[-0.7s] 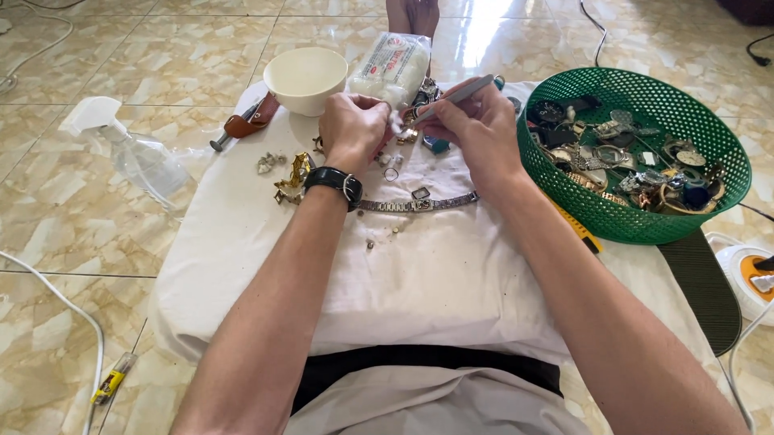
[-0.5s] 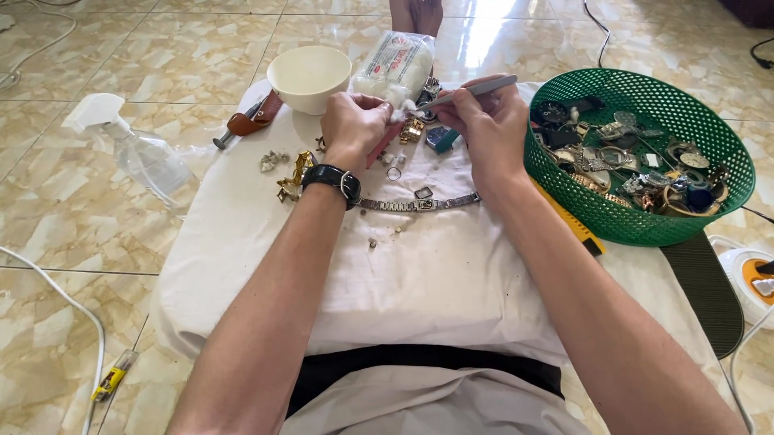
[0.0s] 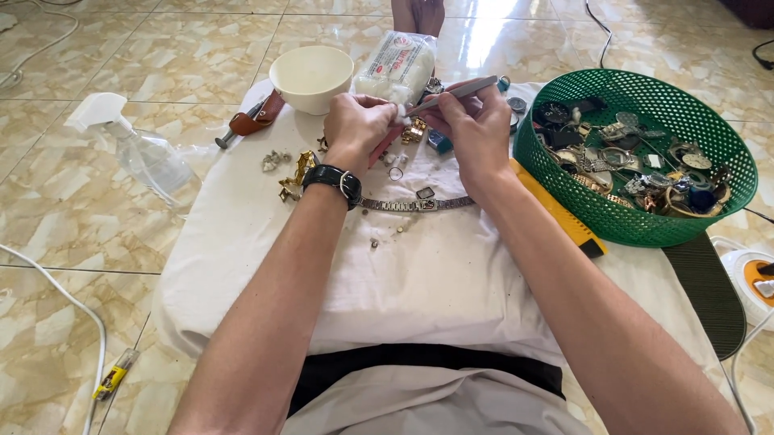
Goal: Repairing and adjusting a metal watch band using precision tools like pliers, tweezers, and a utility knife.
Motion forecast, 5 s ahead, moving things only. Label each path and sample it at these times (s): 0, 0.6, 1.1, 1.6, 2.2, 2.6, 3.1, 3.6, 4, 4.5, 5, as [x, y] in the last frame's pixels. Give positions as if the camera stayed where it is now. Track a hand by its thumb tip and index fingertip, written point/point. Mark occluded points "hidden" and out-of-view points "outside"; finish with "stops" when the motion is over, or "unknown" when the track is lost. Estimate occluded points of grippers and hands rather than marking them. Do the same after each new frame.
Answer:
metal tweezers: [452, 95] [468, 93] [472, 100] [471, 106] [467, 116] [466, 117] [465, 117] [481, 105] [473, 106] stops
left hand: [396, 113]/[392, 111] [380, 109]/[384, 104] [412, 125]/[410, 114] [401, 114]/[391, 123] [401, 116]/[406, 117] [415, 131]/[406, 126] [417, 122]/[407, 115] [401, 126]/[397, 108] [401, 124]/[400, 106] [405, 127]/[407, 107] [410, 129]/[404, 111]
right hand: [444, 99]/[449, 92] [465, 92]/[470, 87] [473, 101]/[478, 92] [462, 109]/[468, 102] [459, 118]/[462, 114] [456, 119]/[457, 115] [457, 117]/[459, 112] [464, 107]/[469, 98] [467, 107]/[471, 96] [466, 109]/[471, 99] [474, 107]/[476, 100]

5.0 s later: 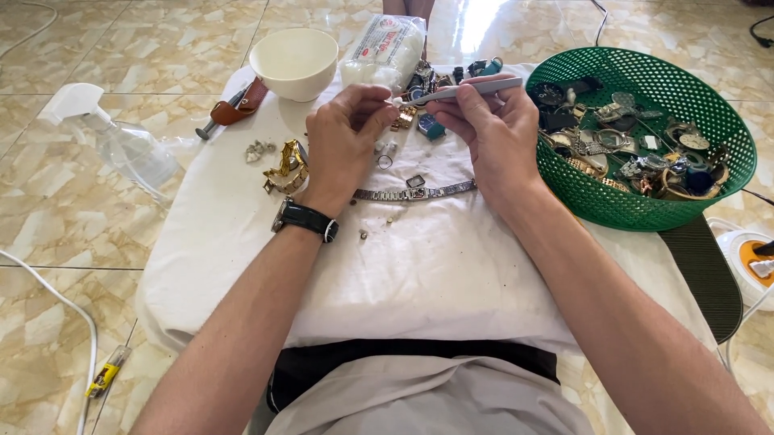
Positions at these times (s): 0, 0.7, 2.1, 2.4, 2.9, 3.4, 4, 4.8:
metal tweezers: [463, 91] [464, 95] [456, 95] [449, 87] [405, 99] [415, 103] [467, 103] [500, 146]
cream plastic bowl: [294, 63] [294, 63] [296, 60] [299, 57] [353, 62] [370, 73] [311, 74] [302, 81]
small white cotton wad: [394, 101] [399, 109] [388, 105] [377, 95] [364, 100] [373, 119] [397, 115] [433, 158]
left hand: [398, 115]/[392, 96] [402, 114]/[401, 104] [295, 77]/[305, 82] [288, 91]/[271, 78] [337, 113]/[305, 70] [350, 124]/[318, 75] [306, 90]/[283, 94] [408, 170]/[396, 143]
right hand: [464, 90]/[466, 83] [463, 90]/[470, 91] [449, 99]/[463, 90] [440, 92]/[456, 87] [396, 105]/[398, 97] [401, 110]/[409, 104] [460, 105]/[466, 100] [487, 151]/[499, 144]

